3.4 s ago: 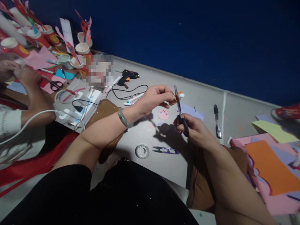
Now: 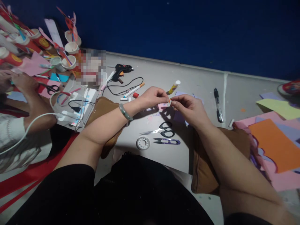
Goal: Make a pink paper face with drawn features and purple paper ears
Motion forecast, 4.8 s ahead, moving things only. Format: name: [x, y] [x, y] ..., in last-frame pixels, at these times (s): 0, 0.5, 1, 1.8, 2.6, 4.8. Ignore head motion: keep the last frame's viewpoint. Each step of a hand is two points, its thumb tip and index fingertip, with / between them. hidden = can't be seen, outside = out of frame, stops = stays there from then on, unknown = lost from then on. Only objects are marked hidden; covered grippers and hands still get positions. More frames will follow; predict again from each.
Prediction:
tiny orange paper mouth: [170, 100] [169, 102] [169, 104] [167, 107] [163, 103] hidden
left hand: [169, 100]/[167, 102] [167, 102]/[166, 105] [166, 103]/[166, 105] [163, 105]/[164, 108] [155, 103]/[159, 106] unknown
right hand: [167, 102]/[170, 102] [165, 103]/[171, 106] [165, 109]/[170, 109] [164, 108]/[169, 109] [162, 107]/[167, 109] [173, 87]/[178, 86]

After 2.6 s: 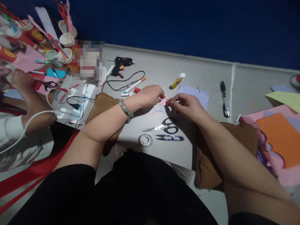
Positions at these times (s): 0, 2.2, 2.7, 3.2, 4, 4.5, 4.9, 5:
yellow glue stick: [178, 81] [184, 78] [180, 88] [180, 95] [170, 99] [173, 98] [178, 94] [173, 98]
right hand: [165, 102]/[170, 104] [176, 81]/[181, 80] [169, 86]/[172, 90] [170, 99]/[175, 96] [164, 104]/[165, 102] [165, 102]/[169, 100] [169, 98]/[173, 96] [165, 102]/[168, 100]

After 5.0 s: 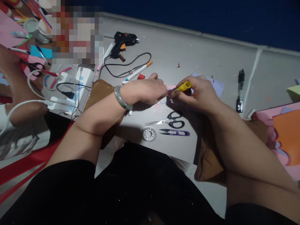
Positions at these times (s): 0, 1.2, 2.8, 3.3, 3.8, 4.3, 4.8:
yellow glue stick: [183, 88] [191, 73] stops
right hand: [172, 92]/[177, 90] [179, 78]/[189, 73] [172, 89]/[176, 92] [169, 94]/[174, 94] [168, 95]/[175, 93] [168, 95]/[174, 94] [169, 95]/[174, 96]

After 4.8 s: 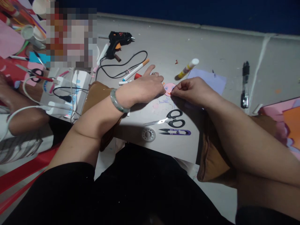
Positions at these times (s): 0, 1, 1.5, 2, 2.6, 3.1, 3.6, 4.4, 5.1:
left hand: [157, 93]/[160, 95] [157, 91]/[156, 97] [156, 94]/[159, 97] [156, 95]/[159, 97] [156, 94]/[158, 97] [157, 94]/[160, 98] [157, 94]/[159, 99] [156, 93]/[159, 99] [152, 89]/[157, 98]
right hand: [168, 93]/[173, 94] [168, 94]/[173, 94] [167, 94]/[173, 92] [167, 94]/[173, 93] [170, 93]/[174, 94] [168, 93]/[175, 93] [177, 89]/[186, 89] [179, 100]/[173, 97] [179, 105]/[170, 97]

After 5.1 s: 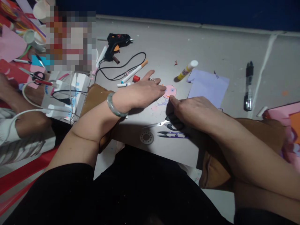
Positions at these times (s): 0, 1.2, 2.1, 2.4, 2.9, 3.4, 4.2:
left hand: [151, 91]/[156, 100] [154, 92]/[158, 97] [154, 98]/[154, 101] [154, 98]/[155, 101] [154, 96]/[155, 102] [153, 97]/[154, 102] [145, 67]/[152, 64]
right hand: [178, 107]/[170, 99] [184, 106]/[174, 96] [180, 107]/[173, 102] [178, 110]/[168, 100] [179, 109]/[172, 102] [178, 106]/[171, 103] [181, 92]/[183, 89]

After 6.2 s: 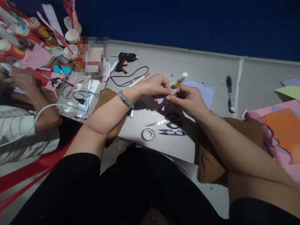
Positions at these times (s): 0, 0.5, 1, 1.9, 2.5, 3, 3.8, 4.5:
small purple paper ear: [172, 92] [176, 90] [175, 90] [189, 80] [170, 96] [166, 98] [173, 95] [172, 97]
small purple paper ear: hidden [165, 90] [164, 97] hidden hidden hidden [146, 87] hidden
left hand: [175, 95]/[167, 96] [170, 96]/[167, 90] [171, 98]/[165, 92] [150, 86]/[154, 85] [152, 109]/[159, 102] [154, 106]/[154, 103] [160, 108]/[171, 111] [150, 95]/[161, 90]
right hand: [160, 96]/[169, 98] [165, 92]/[171, 94] [164, 93]/[169, 95] [182, 75]/[188, 85] [173, 97]/[171, 99] [168, 100]/[166, 101] [175, 97]/[172, 98] [171, 99]/[172, 101]

